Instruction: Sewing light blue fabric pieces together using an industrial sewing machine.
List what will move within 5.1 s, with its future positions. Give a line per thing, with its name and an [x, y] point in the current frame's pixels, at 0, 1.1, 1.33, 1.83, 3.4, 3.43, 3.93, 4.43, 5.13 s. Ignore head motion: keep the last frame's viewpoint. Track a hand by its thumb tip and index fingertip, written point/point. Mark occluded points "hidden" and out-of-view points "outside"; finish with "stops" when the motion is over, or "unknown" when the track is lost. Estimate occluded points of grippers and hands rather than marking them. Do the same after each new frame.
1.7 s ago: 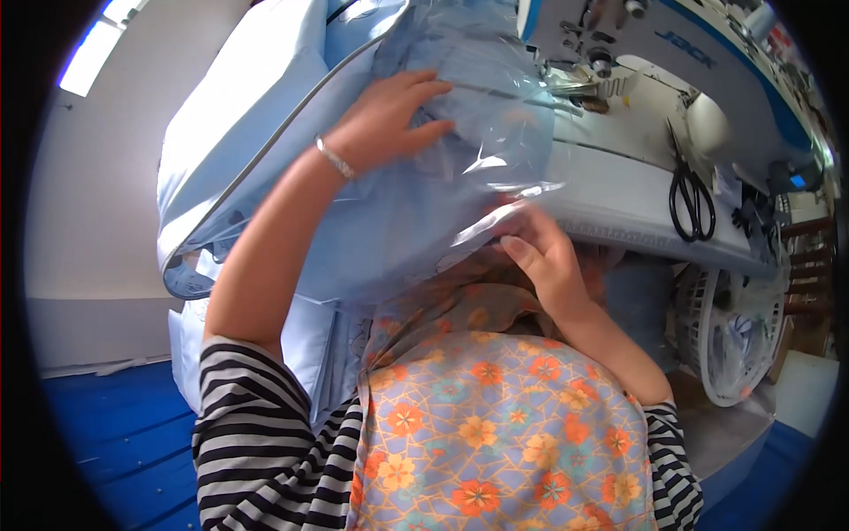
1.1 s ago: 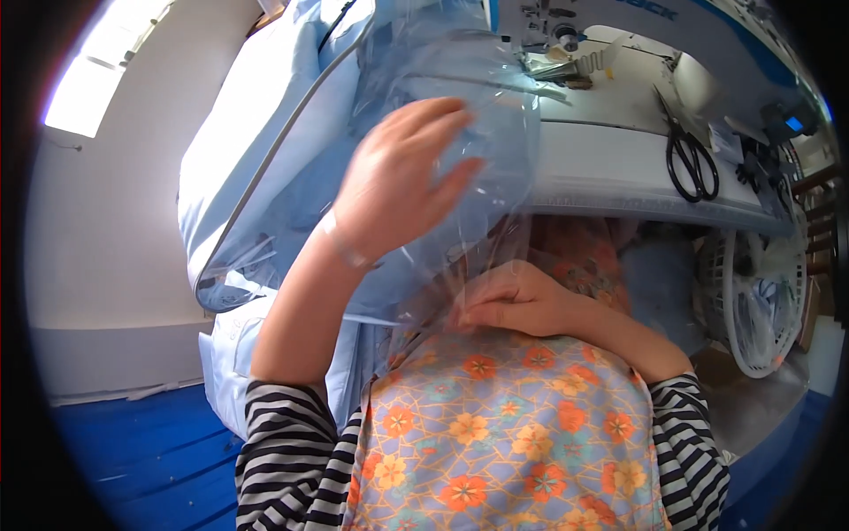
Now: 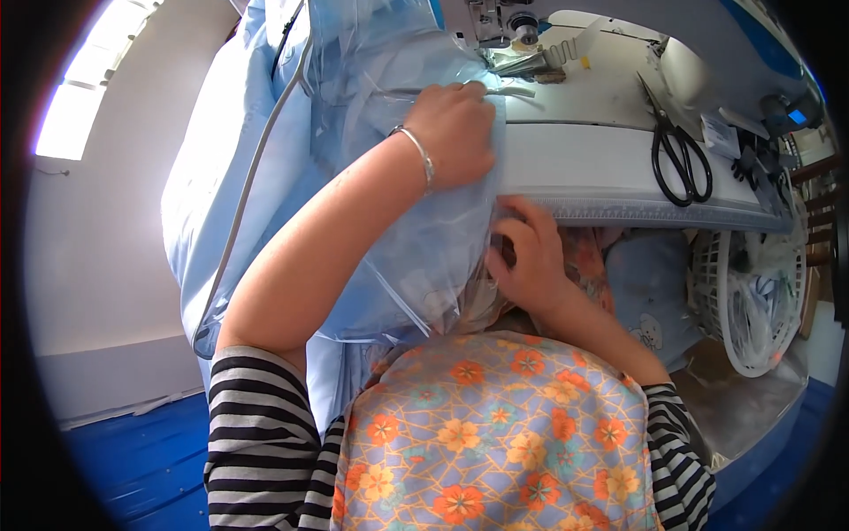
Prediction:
light blue fabric cover with clear plastic panel: [338, 153] [348, 133] [349, 133] [348, 122] [330, 163] [330, 165] [347, 213] [342, 179] [340, 167]
left hand: [472, 139]/[479, 111] [476, 126]/[491, 90] [480, 125]/[491, 87] [464, 128]/[492, 97] [434, 164]/[455, 154] [435, 165]/[456, 155] [418, 145]/[432, 140] [501, 163]/[505, 130] [479, 145]/[495, 113]
right hand: [493, 245]/[495, 223] [487, 221]/[476, 205] [486, 222]/[475, 206] [504, 208]/[491, 195] [474, 268]/[457, 251] [480, 252]/[459, 245] [491, 308]/[482, 322] [510, 278]/[496, 270] [493, 227]/[470, 200]

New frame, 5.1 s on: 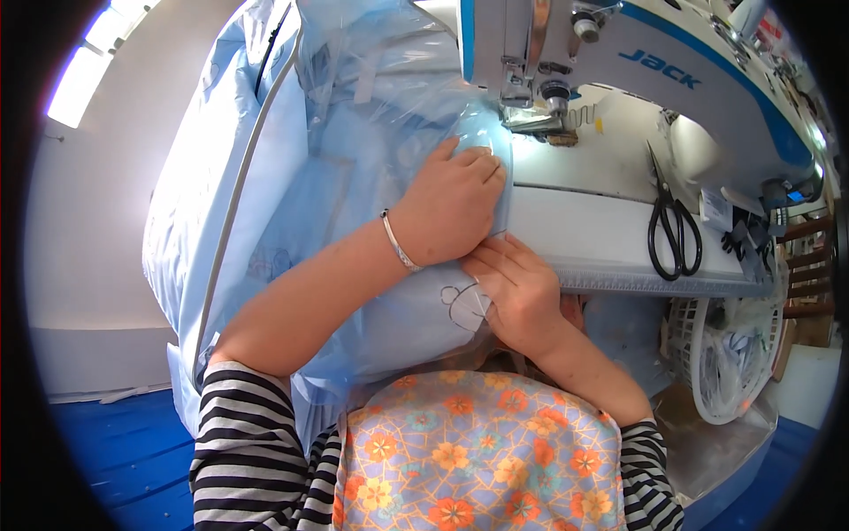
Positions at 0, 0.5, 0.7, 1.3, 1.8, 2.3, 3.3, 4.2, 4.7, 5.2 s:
light blue fabric cover with clear plastic panel: [338, 206] [341, 174] [343, 167] [334, 176] [320, 150] [307, 149] [338, 118] [332, 107] stops
left hand: [482, 199]/[502, 168] [487, 183]/[497, 154] [489, 175]/[492, 152] [478, 196]/[503, 158] [485, 177]/[507, 146] [333, 232]/[318, 200] [341, 178]/[324, 156] [348, 153]/[335, 142] stops
right hand: [486, 286]/[468, 257] [512, 241]/[491, 216] [518, 227]/[500, 207] [507, 245]/[493, 224] [517, 216]/[504, 198] [513, 242]/[487, 218] [441, 279]/[416, 245] [436, 274]/[410, 235] [434, 275]/[409, 234] unknown

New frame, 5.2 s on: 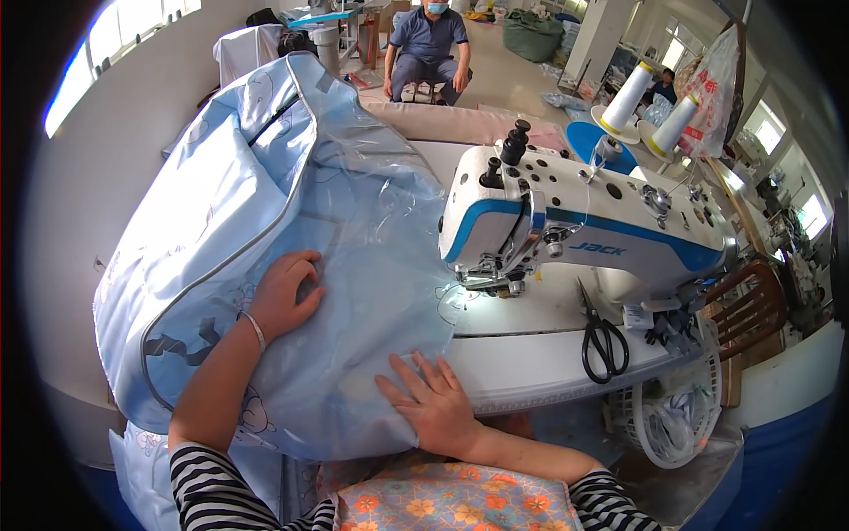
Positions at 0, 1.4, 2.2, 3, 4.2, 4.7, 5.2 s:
light blue fabric cover with clear plastic panel: [305, 250] [272, 314] [294, 330] [308, 322] [301, 284] [287, 288] [289, 291]
left hand: [317, 293]/[308, 282] [377, 454]/[375, 430] [426, 389]/[423, 386] [457, 382]/[453, 377] [442, 358]/[435, 361] [449, 360]/[441, 361] [451, 358]/[442, 361]

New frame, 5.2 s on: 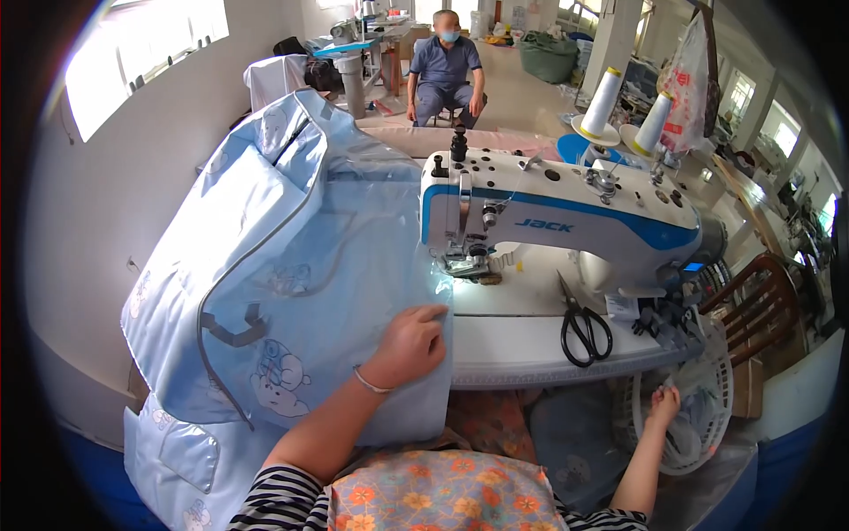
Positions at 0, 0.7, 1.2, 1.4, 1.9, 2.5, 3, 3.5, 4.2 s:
light blue fabric cover with clear plastic panel: [305, 272] [329, 286] [320, 294] [316, 310] [314, 304] [318, 284] [322, 284] [309, 308] [316, 302]
short gray strap: hidden [441, 430] [469, 411] [499, 343] [382, 301] [381, 302] [383, 301] [384, 304] [389, 287]
left hand: [438, 338]/[430, 340] [427, 335]/[420, 337] [431, 336]/[423, 338] [420, 310]/[424, 315] [430, 320]/[422, 329] [418, 330]/[413, 331] [412, 329]/[405, 331] [427, 331]/[421, 334] [435, 321]/[425, 321]
right hand: [667, 387]/[670, 382] [448, 431]/[447, 424] [480, 410]/[479, 405] [511, 341]/[512, 335] [401, 360]/[393, 348] [439, 329]/[448, 302] [452, 301]/[454, 297] [439, 343]/[436, 329] [413, 315]/[413, 288]

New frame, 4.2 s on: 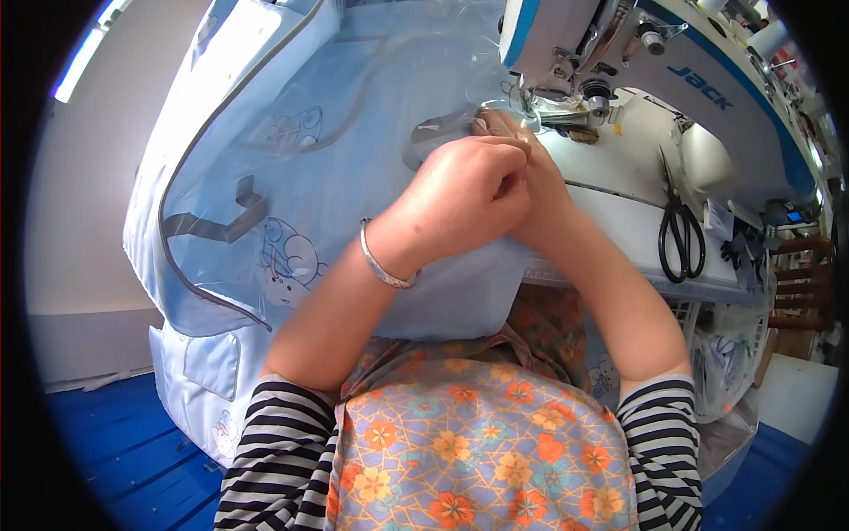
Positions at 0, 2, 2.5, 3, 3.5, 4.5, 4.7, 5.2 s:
light blue fabric cover with clear plastic panel: [332, 159] [345, 162] [346, 139] [355, 172] [352, 156] [338, 112] [329, 119] [325, 109]
short gray strap: [440, 133] [452, 110] [458, 67] [459, 74] [453, 57] hidden hidden hidden
left hand: [512, 187]/[496, 185] [505, 210]/[507, 200] [440, 277]/[488, 225] [502, 254]/[519, 225] [494, 252]/[516, 220] [492, 168]/[509, 159] [493, 162]/[506, 154] [481, 148]/[508, 132]
right hand: [473, 173]/[475, 135] [521, 280]/[510, 255] [522, 249]/[509, 225] [532, 279]/[525, 259] [521, 275]/[512, 251] [540, 202]/[532, 181] [554, 168]/[544, 153] [536, 160]/[524, 137]

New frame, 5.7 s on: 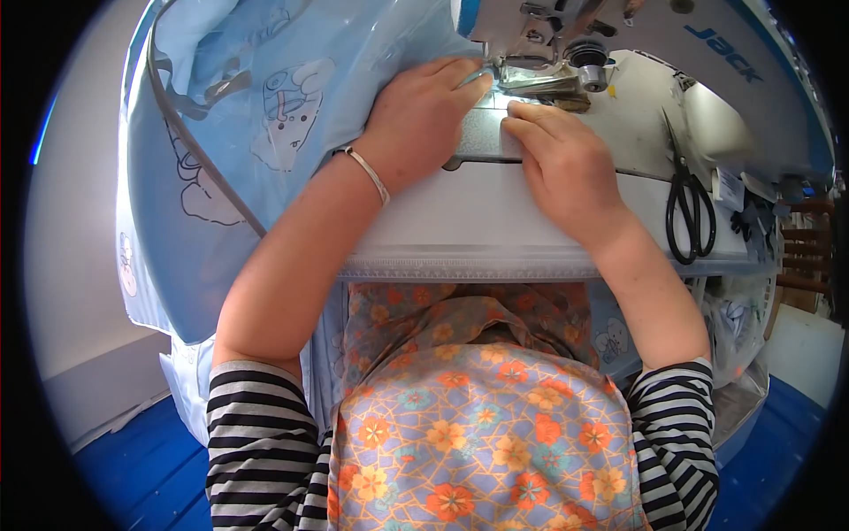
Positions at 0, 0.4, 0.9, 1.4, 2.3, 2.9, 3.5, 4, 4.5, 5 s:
light blue fabric cover with clear plastic panel: [272, 106] [252, 115] [233, 126] [265, 202] [283, 191] [289, 215] [291, 254] [282, 213] [285, 193] [291, 177]
left hand: [450, 106]/[484, 79] [465, 111]/[491, 89] [270, 222]/[276, 210] [490, 150]/[484, 132] [452, 81]/[453, 61] [423, 106]/[447, 107] [434, 151]/[472, 105] [466, 181]/[487, 145] [482, 167]/[490, 125] [485, 136]/[493, 115]
right hand: [529, 142]/[512, 123] [527, 140]/[513, 121] [495, 172]/[481, 152] [481, 294]/[457, 284] [515, 239]/[490, 224] [508, 145]/[486, 120] [381, 330]/[369, 314] [444, 365]/[418, 355] [475, 297]/[460, 286] [494, 273]/[480, 260]

